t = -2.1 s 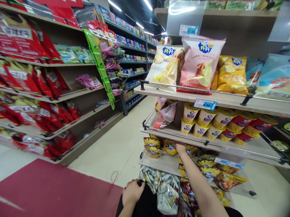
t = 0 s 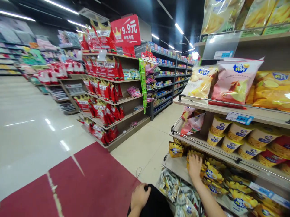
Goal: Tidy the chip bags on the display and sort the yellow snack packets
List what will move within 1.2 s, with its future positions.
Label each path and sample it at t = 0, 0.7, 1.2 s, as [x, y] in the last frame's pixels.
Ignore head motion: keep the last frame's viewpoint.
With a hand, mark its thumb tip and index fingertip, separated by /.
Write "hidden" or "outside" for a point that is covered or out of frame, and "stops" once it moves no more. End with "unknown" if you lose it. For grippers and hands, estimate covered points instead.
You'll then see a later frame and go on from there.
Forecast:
small yellow snack packet: [176, 150] [174, 150] [180, 164]
left hand: [149, 188]/[148, 186] [159, 182]/[159, 182] [166, 183]/[165, 183]
right hand: [193, 162]/[189, 156] [178, 150]/[176, 146] [185, 162]/[183, 159]

